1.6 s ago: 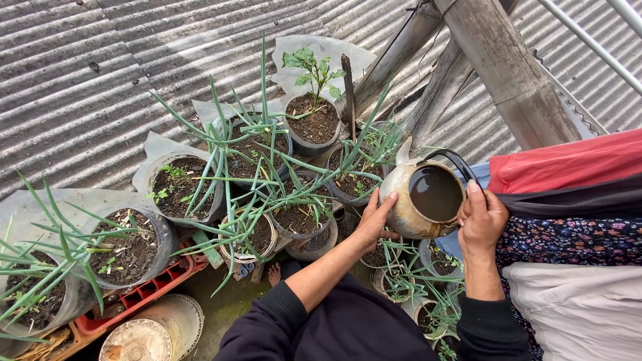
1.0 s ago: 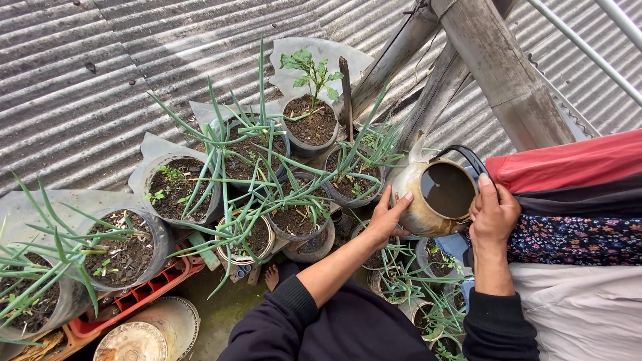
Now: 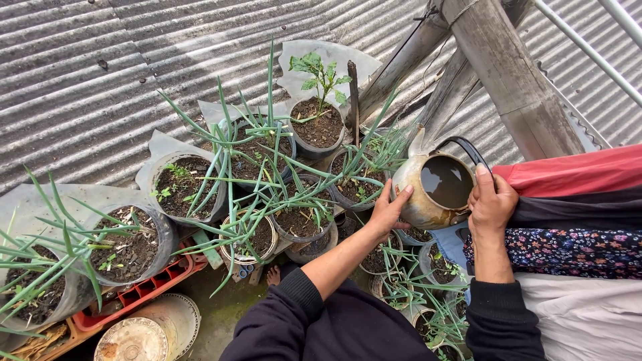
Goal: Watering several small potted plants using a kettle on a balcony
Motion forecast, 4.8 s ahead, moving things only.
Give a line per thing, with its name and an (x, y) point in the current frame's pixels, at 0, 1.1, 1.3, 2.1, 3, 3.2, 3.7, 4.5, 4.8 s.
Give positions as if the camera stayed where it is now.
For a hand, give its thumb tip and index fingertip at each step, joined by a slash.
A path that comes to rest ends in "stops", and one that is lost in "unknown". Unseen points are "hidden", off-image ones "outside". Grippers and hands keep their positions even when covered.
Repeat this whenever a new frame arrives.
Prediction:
stained metal kettle with black handle: (433, 190) (425, 210) (420, 212) (418, 192) (418, 203) (414, 208) (403, 208) (404, 187) (402, 191)
left hand: (414, 185)/(390, 179) (412, 212)/(380, 199) (408, 215)/(375, 203) (403, 190)/(374, 183) (404, 201)/(374, 196) (399, 206)/(372, 201) (386, 205)/(363, 205) (387, 181)/(365, 185) (388, 186)/(363, 191)
right hand: (481, 166)/(480, 191) (469, 197)/(469, 222) (459, 196)/(461, 220) (456, 170)/(457, 195) (465, 194)/(465, 218) (458, 197)/(458, 221) (438, 191)/(442, 215) (438, 165)/(441, 189) (437, 171)/(440, 195)

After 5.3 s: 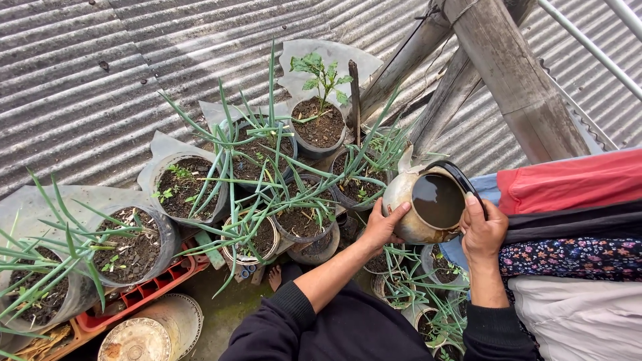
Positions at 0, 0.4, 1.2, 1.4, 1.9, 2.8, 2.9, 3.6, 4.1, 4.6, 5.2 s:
stained metal kettle with black handle: (424, 205) (430, 219) (435, 214) (435, 215) (432, 213) (429, 210) (428, 209) (417, 190) (427, 187) (419, 182) (424, 206)
left hand: (411, 200)/(382, 197) (417, 213)/(388, 211) (423, 206)/(393, 206) (423, 206)/(393, 206) (422, 203)/(392, 204) (418, 200)/(389, 200) (417, 198)/(389, 199) (403, 181)/(378, 186) (414, 175)/(389, 180) (405, 170)/(379, 174) (409, 197)/(383, 195)
right hand: (471, 194)/(470, 219) (475, 209)/(475, 235) (478, 200)/(476, 223) (478, 202)/(475, 226) (477, 198)/(473, 223) (471, 197)/(467, 220) (470, 195)/(466, 219) (452, 170)/(450, 190) (466, 167)/(463, 187) (458, 161)/(455, 183) (452, 196)/(458, 213)

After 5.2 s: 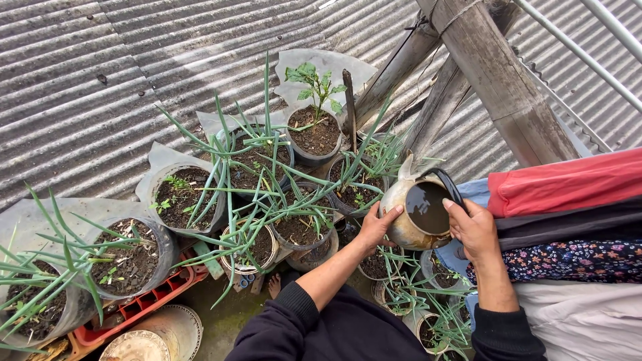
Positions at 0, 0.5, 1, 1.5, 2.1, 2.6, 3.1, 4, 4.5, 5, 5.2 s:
stained metal kettle with black handle: (418, 213) (412, 229) (398, 239) (394, 235) (412, 237) (402, 232) (393, 229) (408, 222) (403, 206) (406, 196) (412, 200)
left hand: (403, 203)/(378, 202) (400, 225)/(373, 215) (389, 239)/(364, 227) (387, 232)/(361, 224) (405, 234)/(375, 223) (395, 229)/(365, 222) (387, 225)/(357, 219) (404, 226)/(366, 212) (395, 206)/(362, 200) (397, 192)/(366, 187) (404, 195)/(373, 189)
right hand: (445, 201)/(451, 219) (442, 222)/(448, 242) (425, 229)/(428, 246) (419, 217)/(421, 232) (439, 219)/(441, 235) (428, 213)/(430, 229) (416, 209)/(420, 224) (436, 206)/(439, 222) (429, 183)/(429, 194) (433, 170)/(431, 182) (439, 176)/(437, 188)

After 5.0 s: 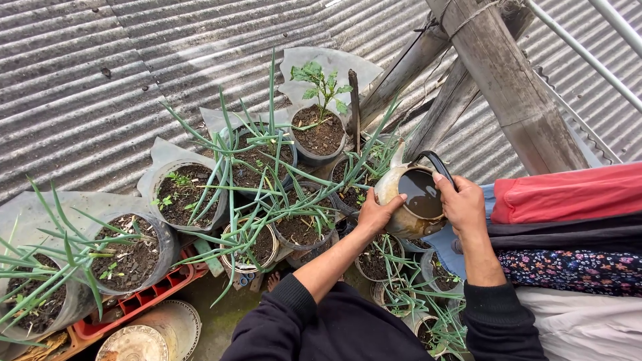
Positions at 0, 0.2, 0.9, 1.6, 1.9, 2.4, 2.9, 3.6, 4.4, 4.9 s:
stained metal kettle with black handle: (411, 201) (418, 205) (416, 199) (423, 212) (422, 222) (421, 232) (401, 216) (403, 196) (423, 225) (425, 231)
left hand: (403, 196)/(370, 189) (409, 200)/(378, 191) (407, 193)/(376, 186) (415, 204)/(385, 193) (415, 217)/(384, 205) (413, 231)/(378, 217) (397, 217)/(360, 208) (400, 194)/(364, 185) (423, 227)/(383, 209) (421, 225)/(385, 212)
right hand: (440, 175)/(438, 187) (446, 181)/(444, 193) (443, 173)/(442, 186) (451, 190)/(449, 202) (451, 206)/(448, 217) (451, 219)/(450, 230) (422, 198)/(426, 209) (431, 173)/(431, 184) (454, 211)/(453, 224) (457, 210)/(454, 223)

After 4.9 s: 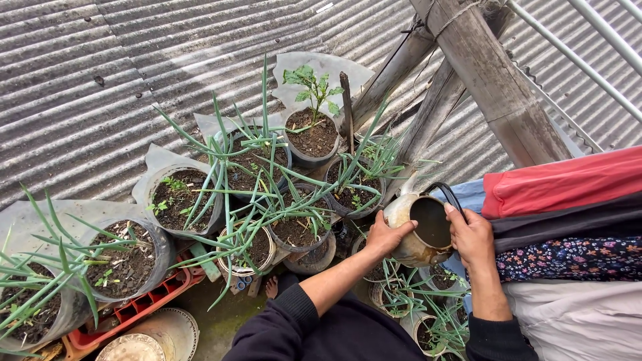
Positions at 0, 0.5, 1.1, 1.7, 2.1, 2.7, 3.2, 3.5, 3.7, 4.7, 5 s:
stained metal kettle with black handle: (419, 228) (422, 223) (421, 219) (421, 213) (422, 217) (418, 202) (421, 208) (415, 200) (410, 198) (410, 207) (411, 206)
left hand: (414, 222)/(379, 211) (417, 217)/(384, 206) (415, 214)/(382, 203) (415, 206)/(384, 197) (415, 212)/(385, 202) (411, 195)/(381, 187) (416, 201)/(385, 194) (407, 195)/(376, 188) (402, 193)/(370, 187) (402, 207)/(368, 200) (403, 204)/(372, 196)
right hand: (449, 206)/(447, 219) (452, 203)/(450, 216) (451, 197)/(449, 210) (450, 192)/(448, 204) (449, 196)/(447, 208) (446, 179)/(444, 191) (450, 184)/(448, 195) (444, 174)/(443, 187) (437, 172)/(437, 185) (436, 187)/(437, 197) (442, 181)/(441, 192)

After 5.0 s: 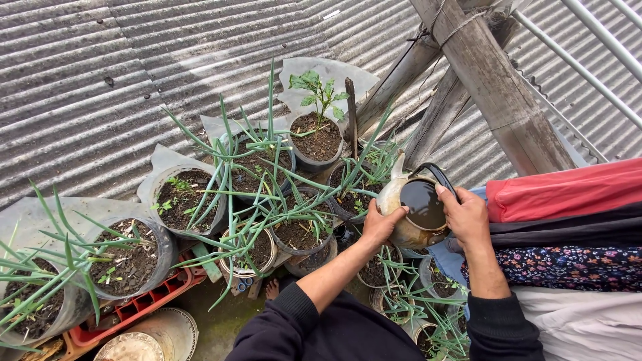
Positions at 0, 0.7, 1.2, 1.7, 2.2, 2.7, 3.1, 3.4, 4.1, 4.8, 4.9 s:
stained metal kettle with black handle: (413, 211) (411, 220) (406, 218) (413, 216) (409, 212) (417, 200) (411, 201) (416, 209) (404, 206) (396, 200) (396, 199)
left hand: (406, 208)/(374, 200) (409, 224)/(370, 203) (401, 219)/(367, 206) (382, 218)/(372, 212) (380, 213)/(370, 208) (389, 199)/(378, 192) (384, 204)/(373, 196) (391, 212)/(377, 202) (384, 213)/(367, 202) (375, 205)/(358, 197) (375, 203)/(359, 195)
right hand: (445, 186)/(444, 198) (445, 217)/(442, 222) (451, 207)/(445, 229) (456, 195)/(451, 217) (448, 187)/(444, 208) (459, 175)/(451, 197) (451, 179)/(445, 201) (458, 189)/(452, 212) (439, 183)/(439, 208) (426, 174)/(425, 197) (428, 173)/(426, 196)

